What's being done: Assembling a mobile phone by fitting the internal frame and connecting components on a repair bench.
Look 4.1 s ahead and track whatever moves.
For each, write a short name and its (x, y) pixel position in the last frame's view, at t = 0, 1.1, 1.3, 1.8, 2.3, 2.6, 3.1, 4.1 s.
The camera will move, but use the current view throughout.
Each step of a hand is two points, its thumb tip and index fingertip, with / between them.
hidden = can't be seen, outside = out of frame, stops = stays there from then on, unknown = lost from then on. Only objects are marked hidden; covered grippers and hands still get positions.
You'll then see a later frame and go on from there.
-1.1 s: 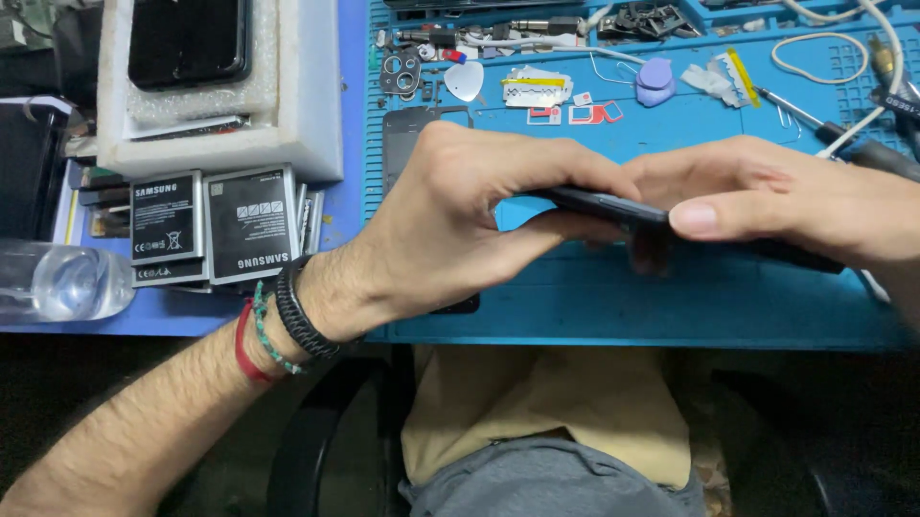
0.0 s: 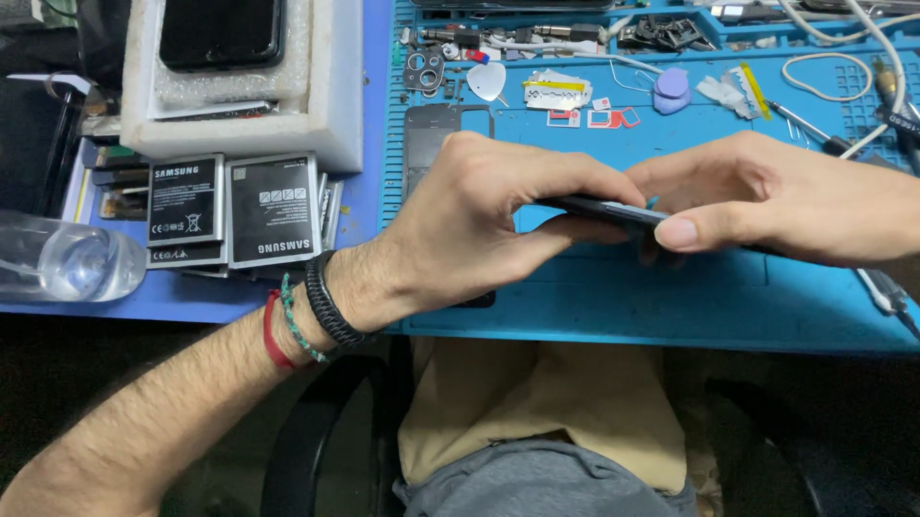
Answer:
black phone with exposed yellow-edged battery: (650, 220) (648, 235) (654, 240) (690, 236) (691, 240) (676, 249) (656, 266) (665, 260)
left hand: (619, 229)/(639, 209) (643, 250)/(660, 236) (638, 250)/(658, 239) (624, 249)/(659, 248) (575, 249)/(618, 229) (545, 262)/(579, 233) (553, 288)/(569, 268) (649, 329)/(651, 216)
right hand: (651, 232)/(587, 219) (641, 252)/(573, 220) (641, 260)/(571, 222) (628, 277)/(577, 222) (697, 306)/(677, 186) (714, 299)/(681, 220) (801, 353)/(781, 302) (818, 376)/(805, 318)

